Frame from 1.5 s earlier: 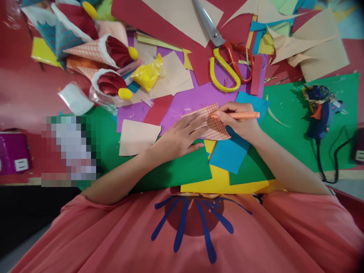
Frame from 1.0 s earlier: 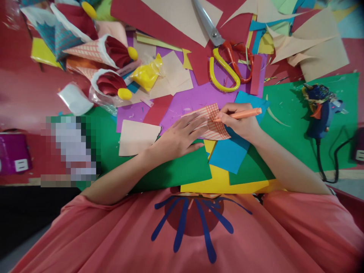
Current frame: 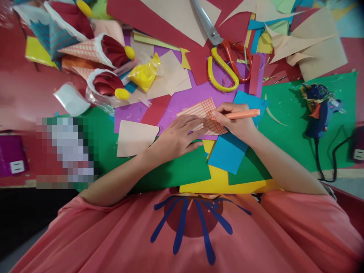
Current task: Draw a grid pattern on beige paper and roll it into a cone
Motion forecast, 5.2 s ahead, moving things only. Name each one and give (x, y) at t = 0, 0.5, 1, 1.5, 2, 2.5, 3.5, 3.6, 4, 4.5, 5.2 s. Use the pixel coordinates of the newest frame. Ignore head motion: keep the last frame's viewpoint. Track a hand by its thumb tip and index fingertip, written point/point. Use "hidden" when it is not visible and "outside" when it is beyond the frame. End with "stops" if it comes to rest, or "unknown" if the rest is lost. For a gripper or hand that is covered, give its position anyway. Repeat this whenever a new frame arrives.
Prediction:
orange marker pen: (237, 115) (237, 116) (241, 114) (238, 116) (237, 117) (242, 112) (238, 114) (237, 114) (238, 113) (239, 113) (246, 112)
beige paper with orange grid: (205, 118) (204, 117) (204, 117) (201, 114) (201, 114) (201, 114) (212, 132) (212, 132) (212, 132) (212, 132) (211, 125)
left hand: (202, 144)/(209, 130) (202, 144)/(208, 130) (202, 144)/(210, 131) (201, 144)/(211, 131) (202, 144)/(210, 131) (202, 143)/(208, 131) (206, 156)/(214, 138) (206, 155)/(213, 139) (206, 156)/(213, 138) (206, 156)/(213, 139) (203, 149)/(209, 131)
right hand: (211, 113)/(214, 120) (212, 115)/(217, 124) (216, 118)/(223, 125) (214, 116)/(218, 125) (216, 122)/(223, 127) (218, 117)/(225, 125) (210, 110)/(215, 118) (210, 109)/(215, 118) (211, 110)/(216, 118) (212, 112)/(217, 121) (218, 106)/(223, 117)

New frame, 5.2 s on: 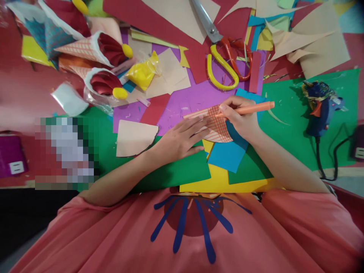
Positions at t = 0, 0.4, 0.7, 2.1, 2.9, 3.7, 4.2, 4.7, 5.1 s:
orange marker pen: (246, 110) (240, 112) (240, 112) (238, 113) (242, 111) (238, 114) stops
beige paper with orange grid: (210, 124) (211, 124) (211, 124) (211, 124) (211, 123) (207, 118) (207, 118) (204, 113) (204, 113)
right hand: (217, 104)/(223, 115) (212, 109)/(217, 116) (212, 109)/(217, 116) (215, 114)/(221, 121) (218, 113)/(225, 120) (213, 113)/(224, 121) (214, 117)/(224, 123) (214, 112)/(221, 119) (215, 116)/(227, 122)

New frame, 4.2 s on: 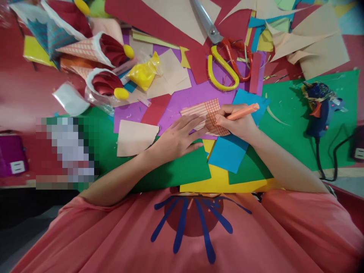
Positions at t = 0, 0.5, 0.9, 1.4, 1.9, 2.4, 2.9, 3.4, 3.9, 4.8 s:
orange marker pen: (238, 114) (239, 115) (238, 115) (238, 115) (237, 116) (236, 117) (245, 111) (243, 111) (239, 112) (239, 112)
beige paper with orange grid: (207, 118) (204, 113) (204, 113) (204, 113) (204, 113) (204, 113) (205, 113) (212, 129) stops
left hand: (203, 145)/(209, 130) (202, 144)/(210, 128) (202, 144)/(210, 129) (202, 144)/(208, 130) (201, 143)/(210, 129) (201, 144)/(211, 129) (201, 143)/(208, 126) (205, 154)/(212, 134) (204, 153)/(212, 134) (205, 151)/(212, 134)
right hand: (214, 117)/(225, 123) (214, 112)/(221, 120) (215, 116)/(227, 123) (215, 116)/(225, 124) (215, 120)/(225, 125) (215, 122)/(223, 128) (218, 107)/(225, 117) (214, 108)/(218, 113) (211, 109)/(219, 116) (213, 111)/(222, 119)

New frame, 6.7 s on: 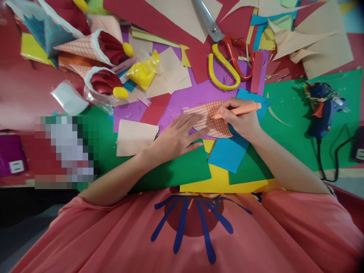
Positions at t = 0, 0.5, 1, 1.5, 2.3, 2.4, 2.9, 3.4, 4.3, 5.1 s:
orange marker pen: (237, 111) (238, 109) (236, 111) (239, 111) (238, 112) (238, 112) (247, 105) (244, 109) (239, 109) (247, 108)
beige paper with orange grid: (210, 119) (208, 113) (208, 113) (207, 112) (205, 109) (205, 109) (205, 109) (216, 128) (217, 129) (213, 120)
left hand: (202, 144)/(209, 131) (201, 141)/(208, 123) (201, 141)/(208, 127) (201, 142)/(209, 127) (200, 141)/(209, 125) (200, 141)/(210, 125) (200, 141)/(208, 126) (205, 152)/(211, 133) (204, 150)/(211, 133) (202, 143)/(208, 125)
right hand: (217, 109)/(220, 117) (219, 104)/(219, 113) (216, 107)/(218, 117) (219, 108)/(223, 119) (220, 111)/(223, 121) (220, 112)/(224, 121) (229, 96)/(226, 112) (224, 102)/(221, 112) (218, 106)/(223, 117) (225, 100)/(225, 113)

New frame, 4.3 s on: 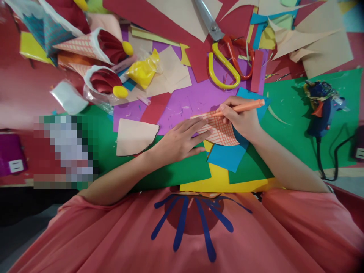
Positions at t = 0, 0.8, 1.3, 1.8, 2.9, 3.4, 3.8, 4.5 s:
beige paper with orange grid: (217, 128) (213, 119) (213, 119) (213, 117) (210, 112) stops
left hand: (204, 150)/(211, 132) (202, 143)/(208, 125) (202, 142)/(206, 125) stops
right hand: (218, 105)/(223, 117) (225, 99)/(225, 112) (215, 107)/(216, 115) (223, 102)/(224, 114) (221, 103)/(222, 114) (216, 109)/(218, 117) (217, 109)/(220, 119) (219, 106)/(223, 117)

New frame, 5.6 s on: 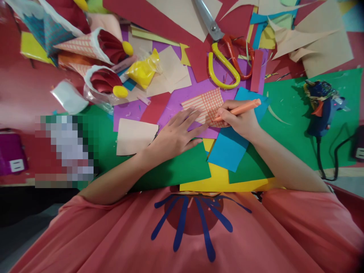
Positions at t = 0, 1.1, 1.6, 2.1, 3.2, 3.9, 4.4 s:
beige paper with orange grid: (208, 108) (219, 126) (219, 126) (219, 126) (216, 116) stops
left hand: (200, 140)/(209, 125) (205, 151)/(211, 132) (204, 149)/(209, 132) (204, 148)/(210, 132) (201, 141)/(207, 124) stops
right hand: (217, 111)/(222, 121) (219, 103)/(216, 111) (217, 105)/(216, 114) (218, 105)/(221, 117) (215, 106)/(214, 111) (216, 105)/(217, 113) (219, 107)/(220, 116)

